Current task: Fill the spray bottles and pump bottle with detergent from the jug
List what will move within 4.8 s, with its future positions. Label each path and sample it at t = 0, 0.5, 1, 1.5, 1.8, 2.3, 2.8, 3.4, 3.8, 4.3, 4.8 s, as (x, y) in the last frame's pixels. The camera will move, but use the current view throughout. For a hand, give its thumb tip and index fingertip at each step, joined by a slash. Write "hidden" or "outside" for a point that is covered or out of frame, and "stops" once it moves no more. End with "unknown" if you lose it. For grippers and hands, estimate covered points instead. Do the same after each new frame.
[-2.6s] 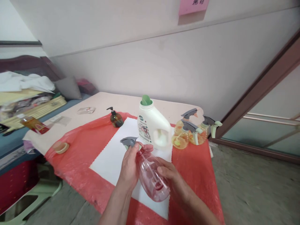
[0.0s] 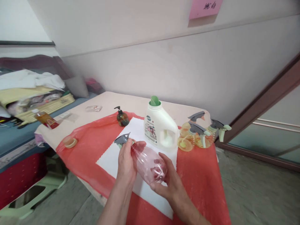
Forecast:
pink spray bottle: (147, 162) (147, 164) (148, 162) (147, 162) (149, 164) (147, 163) (154, 164) (154, 167) (156, 168) (167, 161) (183, 164)
left hand: (131, 138)/(135, 143) (130, 139)/(134, 143) (131, 138)/(136, 143) (131, 138)/(136, 142) (134, 139)/(139, 142) (139, 141)/(142, 144) (155, 148)/(149, 140) (151, 146)/(151, 143) (158, 150)/(158, 149) (172, 163)/(174, 163) (174, 176)/(164, 153)
right hand: (151, 180)/(159, 155) (165, 161)/(153, 158) (167, 161)/(152, 162) (154, 178)/(160, 155) (167, 160)/(152, 165) (151, 178)/(159, 156) (152, 178)/(162, 154) (147, 182)/(155, 157) (149, 183)/(157, 155) (162, 171)/(163, 155) (183, 166)/(183, 155)

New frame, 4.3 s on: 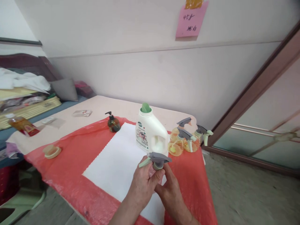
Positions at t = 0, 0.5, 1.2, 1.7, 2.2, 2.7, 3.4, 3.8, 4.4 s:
pink spray bottle: (157, 167) (173, 170) (198, 162) (195, 160) stops
dark green bottle: (114, 125) (114, 125) (114, 125) (114, 125) (114, 125) (114, 125) (114, 125) (117, 125) (135, 151)
black pump head with tube: (110, 114) (110, 114) (110, 114) (110, 114) (110, 114) (110, 114) (110, 114) (111, 115) (114, 133)
left hand: (162, 169)/(163, 169) (164, 183)/(155, 159) (162, 180)/(152, 162) (161, 180)/(152, 162) (160, 180)/(151, 162) (160, 179)/(152, 162) (121, 133)/(119, 132) (117, 116)/(114, 117) (121, 136)/(123, 136)
right hand: (152, 178)/(154, 162) (172, 172)/(172, 161) (201, 156)/(203, 152) (195, 157)/(199, 151) (196, 156)/(204, 152) (200, 166)/(205, 158) (160, 170)/(162, 158) unknown

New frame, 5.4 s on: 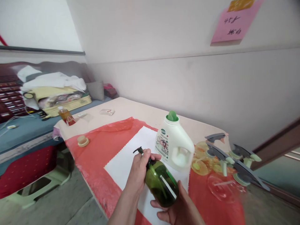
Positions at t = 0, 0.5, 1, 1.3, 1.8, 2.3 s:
dark green bottle: (161, 183) (164, 183) (171, 181) (168, 181) (158, 183) (153, 186)
black pump head with tube: (141, 153) (145, 154) (154, 151) (148, 148) (114, 148) (142, 153)
left hand: (148, 149)/(153, 159) (153, 150)/(155, 159) (158, 155)/(158, 153) (150, 150)/(149, 150) (111, 143)/(117, 145) (140, 148)/(147, 154)
right hand: (176, 180)/(159, 176) (176, 180)/(164, 175) (180, 195)/(173, 173) (168, 200)/(173, 172) (158, 198)/(165, 177) (151, 205)/(158, 177)

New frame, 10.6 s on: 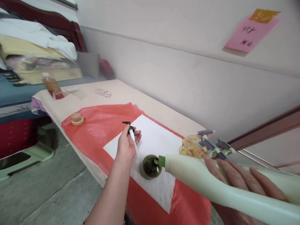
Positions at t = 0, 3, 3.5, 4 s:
black pump head with tube: (131, 131) (131, 131) (133, 130) (125, 127)
left hand: (130, 125)/(133, 128) (129, 125)/(134, 128) (131, 124)/(135, 127) (120, 124)/(126, 125)

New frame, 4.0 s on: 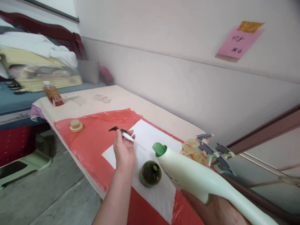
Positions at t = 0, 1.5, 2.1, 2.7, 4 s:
dark green bottle: (150, 174) (159, 169) (184, 168) (182, 169) (175, 165)
black pump head with tube: (124, 133) (150, 140) (166, 143) (158, 142) (159, 140)
left hand: (118, 130)/(124, 131) (154, 140)/(153, 139) (172, 148)/(171, 149) (165, 144)/(164, 146) (165, 144)/(163, 143)

